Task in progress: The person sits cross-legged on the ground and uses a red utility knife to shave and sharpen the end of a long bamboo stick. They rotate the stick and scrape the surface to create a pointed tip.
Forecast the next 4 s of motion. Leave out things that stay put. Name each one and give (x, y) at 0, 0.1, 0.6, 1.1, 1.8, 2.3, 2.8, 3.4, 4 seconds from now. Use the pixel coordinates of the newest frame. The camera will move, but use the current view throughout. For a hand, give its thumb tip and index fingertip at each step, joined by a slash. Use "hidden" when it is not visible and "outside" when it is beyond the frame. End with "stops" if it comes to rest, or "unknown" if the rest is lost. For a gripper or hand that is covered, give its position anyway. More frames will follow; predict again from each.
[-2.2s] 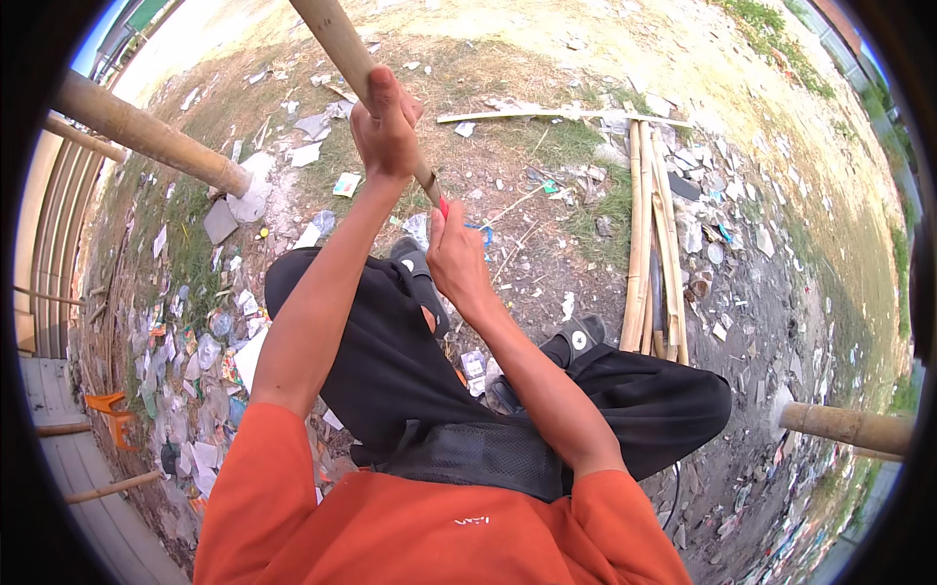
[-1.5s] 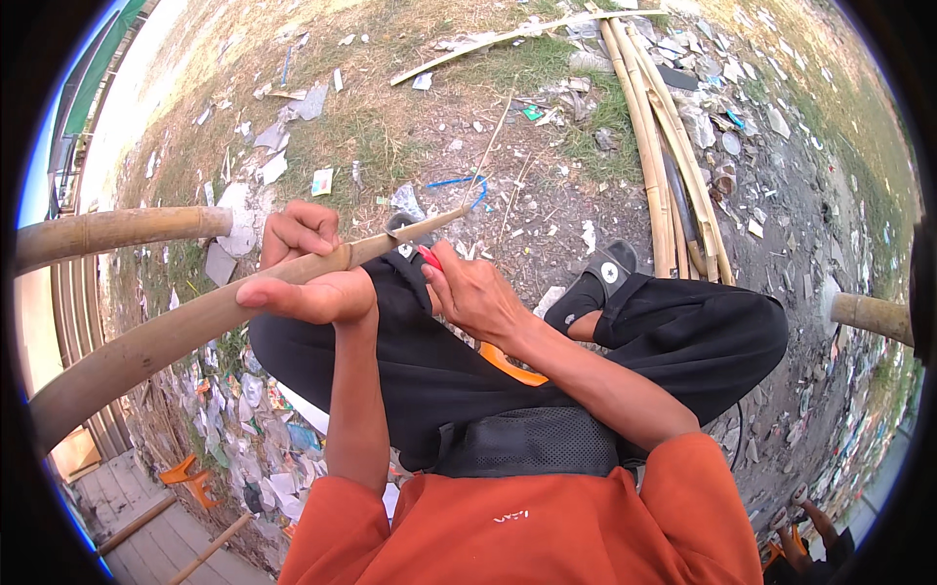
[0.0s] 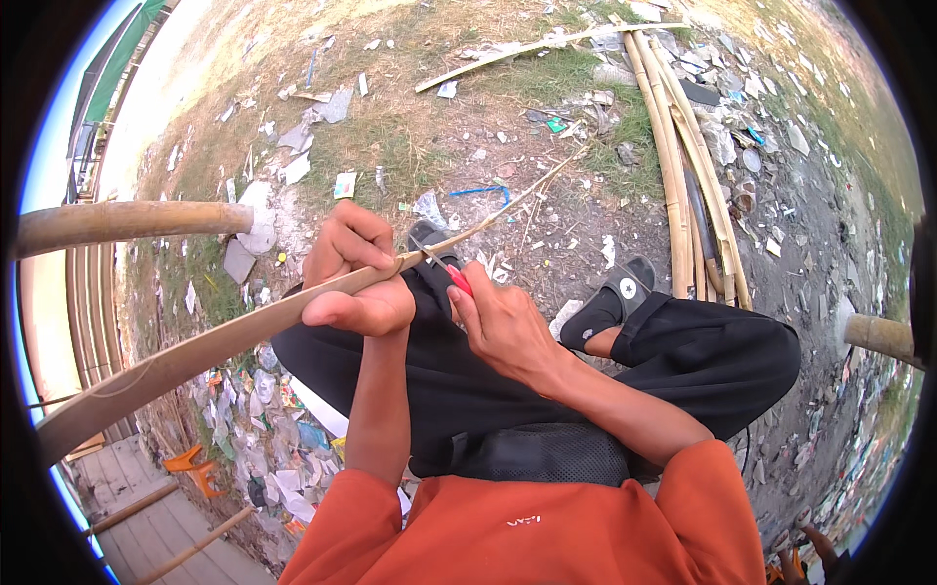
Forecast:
long bamboo stick: (310, 300) (296, 287) (293, 290) (296, 279) (285, 297) (317, 299) (308, 296) (290, 263) (302, 263)
red utility knife: (457, 278) (450, 278) (526, 268) (472, 272) (504, 264) (448, 291) (447, 279) (476, 246) (477, 239)
left hand: (299, 328)/(376, 259) (297, 325)/(374, 261) (319, 292)/(384, 253) (326, 283)/(388, 244) (357, 260)/(390, 253) (346, 241)/(365, 281) (350, 227)/(361, 273) (341, 205)/(362, 247) (339, 201)/(358, 245)
right hand: (448, 293)/(465, 287) (445, 297)/(463, 291) (518, 274)/(531, 274) (471, 281)/(484, 284) (501, 265)/(513, 266) (450, 303)/(460, 306) (448, 289)/(462, 285) (478, 251)/(491, 254) (479, 245)/(492, 248)

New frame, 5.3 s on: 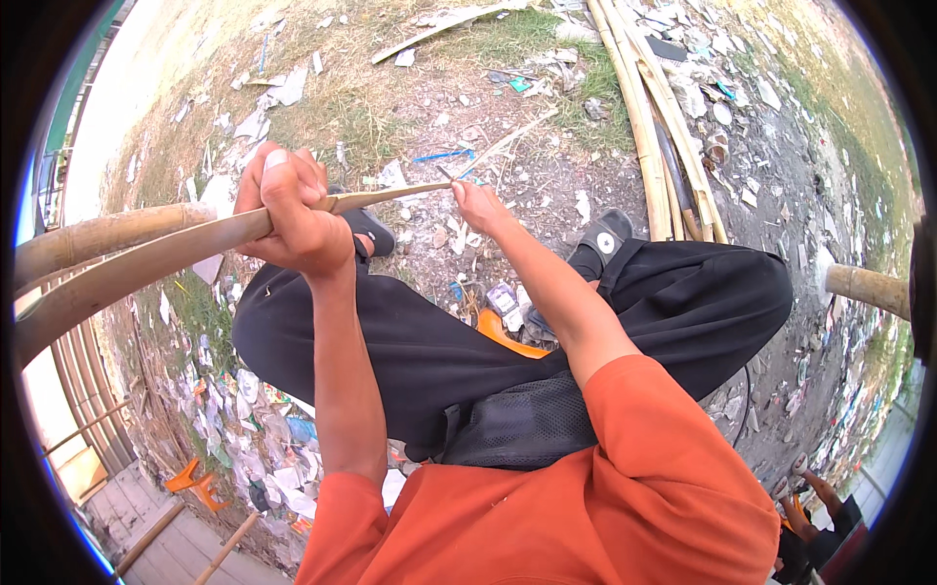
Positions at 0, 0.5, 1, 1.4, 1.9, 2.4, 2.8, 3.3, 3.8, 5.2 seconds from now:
long bamboo stick: (246, 227) (241, 236) (247, 237) (253, 262) (239, 265) (245, 247) (240, 242) (237, 248) (248, 257) (256, 255)
red utility knife: (457, 186) (455, 194) (445, 203) (405, 241) (415, 237) (435, 239) (457, 233) (399, 217) (392, 246) (493, 251)
left hand: (278, 164)/(296, 205) (271, 170)/(295, 207) (264, 217)/(323, 201) (271, 264)/(332, 218) (262, 253)/(324, 230) (278, 241)/(337, 221) (260, 219)/(325, 213) (243, 231)/(312, 211) (276, 231)/(333, 220) (325, 223)/(350, 206)
right hand: (458, 192)/(467, 201) (454, 200)/(471, 202) (444, 192)/(441, 226) (411, 257)/(427, 252) (416, 251)/(433, 243) (433, 253)/(449, 248) (466, 238)/(480, 242) (407, 228)/(418, 239) (398, 259)/(416, 256) (479, 250)/(493, 249)

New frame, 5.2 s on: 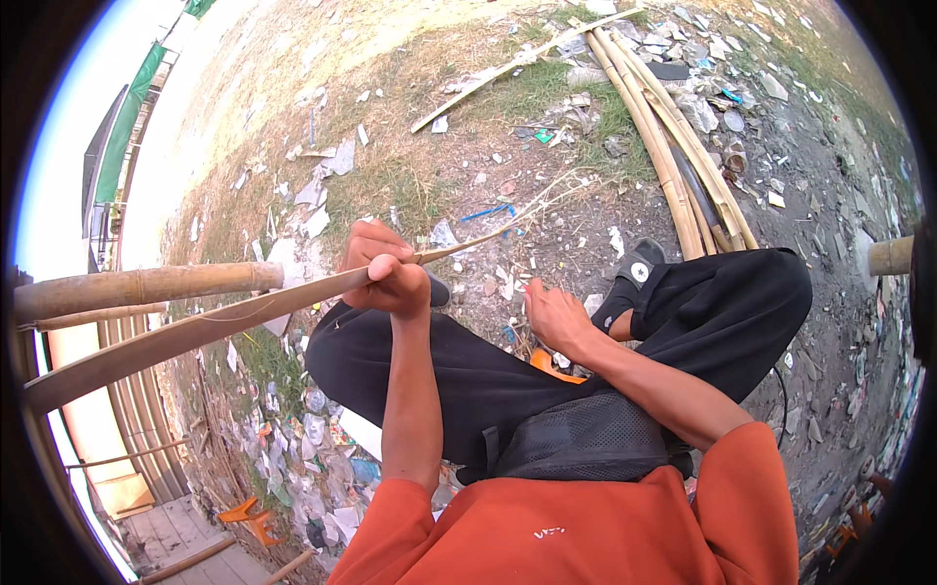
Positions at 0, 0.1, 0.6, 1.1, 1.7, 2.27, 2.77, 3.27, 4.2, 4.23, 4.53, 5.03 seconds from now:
long bamboo stick: (329, 287) (339, 282) (348, 287) (340, 283) (342, 283) (320, 267) (349, 271) (359, 254) (282, 220) stops
red utility knife: (529, 290) (530, 276) (449, 277) (513, 255) (449, 275) (465, 250) (476, 257) (511, 242) (487, 230) (487, 229) (491, 230) (511, 251)
left hand: (377, 263)/(398, 254) (377, 260)/(398, 249) (372, 271)/(403, 256) (379, 269)/(403, 251) (366, 265)/(397, 256) (349, 241)/(380, 244) (377, 255)/(399, 244) (406, 229)/(419, 236) (296, 199)/(334, 212) stops
right hand: (515, 289)/(529, 288) (526, 285)/(539, 285) (453, 288)/(471, 285) (513, 265)/(527, 265) (450, 288)/(468, 281) (467, 257)/(481, 257) (476, 266)/(489, 263) (511, 251)/(520, 250) (489, 239)/(500, 240) (489, 239)/(500, 240) (491, 234)/(500, 239) (502, 237)/(504, 248)

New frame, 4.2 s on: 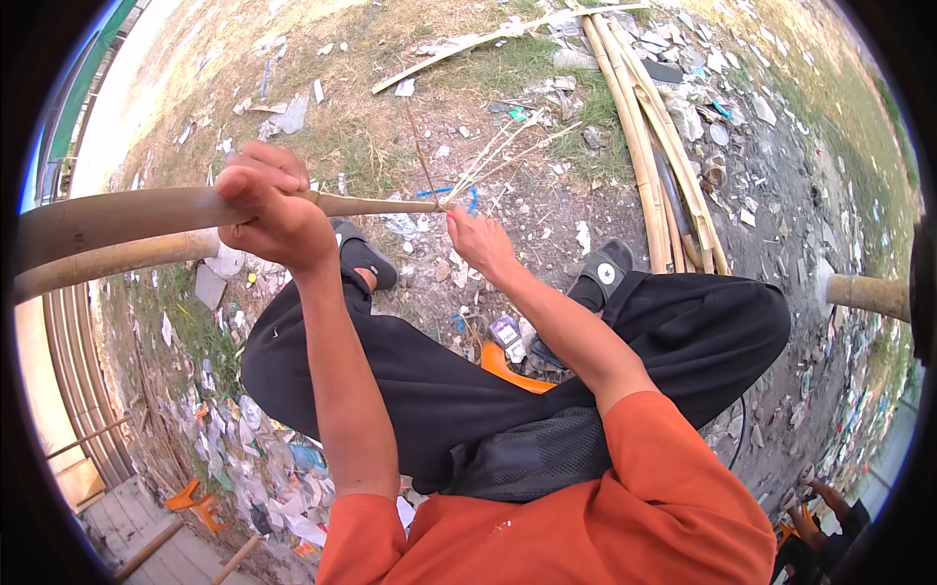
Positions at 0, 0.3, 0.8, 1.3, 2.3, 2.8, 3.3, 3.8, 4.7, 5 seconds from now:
long bamboo stick: (205, 206) (214, 207) (209, 208) (222, 200) (213, 225) (219, 224) (230, 222) (248, 198) (293, 140) (207, 238)
red utility knife: (449, 211) (450, 210) (473, 237) (483, 244) (384, 249) (489, 245) (406, 237) (441, 222) (476, 226) (452, 220)
left hand: (223, 180)/(276, 193) (223, 171)/(279, 192) (220, 170)/(281, 192) (229, 163)/(292, 191) (243, 224)/(287, 201) (239, 223)/(291, 209) (245, 204)/(318, 205) (299, 190)/(338, 195) (324, 162)/(340, 176) (221, 224)/(276, 217)
right hand: (450, 222)/(462, 223) (451, 215)/(459, 221) (465, 220)/(465, 232) (459, 219)/(474, 243) (399, 281)/(412, 259) (491, 264)/(501, 255) (408, 268)/(423, 252) (445, 243)/(460, 235) (466, 216)/(469, 233) (450, 232)/(463, 227)

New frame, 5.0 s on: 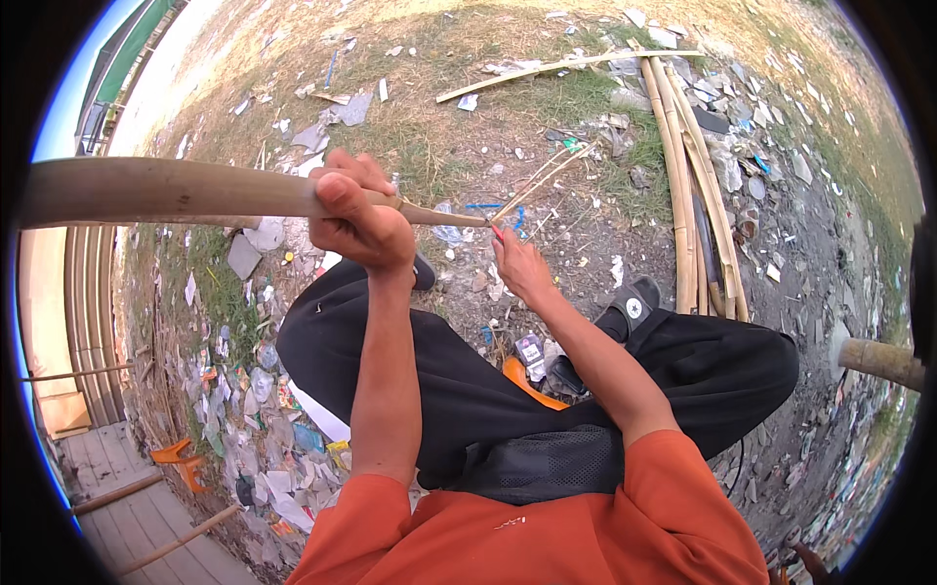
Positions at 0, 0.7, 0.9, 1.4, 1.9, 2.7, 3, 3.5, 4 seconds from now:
long bamboo stick: (293, 196) (317, 171) (335, 179) (316, 171) (292, 155) (265, 154) (275, 138) (275, 143) (318, 110)
red utility knife: (498, 234) (517, 230) (499, 228) (523, 228) (505, 240) (504, 247) (496, 223) (494, 224) (501, 228)
left hand: (316, 185)/(358, 194) (364, 152)/(391, 180) (389, 156)/(405, 189) (354, 148)/(378, 181) (320, 130)/(349, 167) (294, 126)/(333, 166) (296, 116)/(330, 155) (291, 110)/(323, 152) (353, 85)/(380, 120)
right hand: (495, 245)/(507, 243) (507, 229)/(507, 236) (498, 239)/(508, 237) (512, 221)/(511, 232) (495, 234)/(494, 248) (494, 228)/(493, 247) (497, 231)/(509, 233) (492, 228)/(496, 242) (501, 234)/(507, 232)

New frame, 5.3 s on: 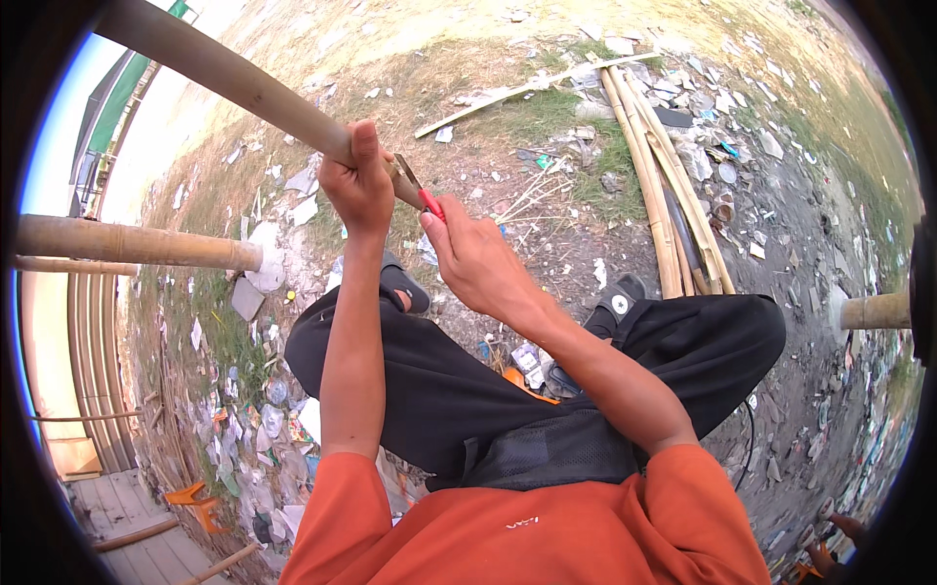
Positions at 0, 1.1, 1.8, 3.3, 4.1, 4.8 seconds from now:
red utility knife: (430, 205) (498, 257) (509, 279) (491, 252) (489, 250) (504, 276)
left hand: (362, 125)/(377, 129) (353, 128)/(371, 152) (374, 123)/(388, 141) (355, 129)/(375, 152) (346, 121)/(368, 142) (338, 114)/(363, 141)
right hand: (430, 220)/(441, 219) (497, 266)/(509, 269) (510, 284)/(518, 287) (485, 257)/(496, 257) (486, 256)/(497, 260) (491, 247)/(492, 269)

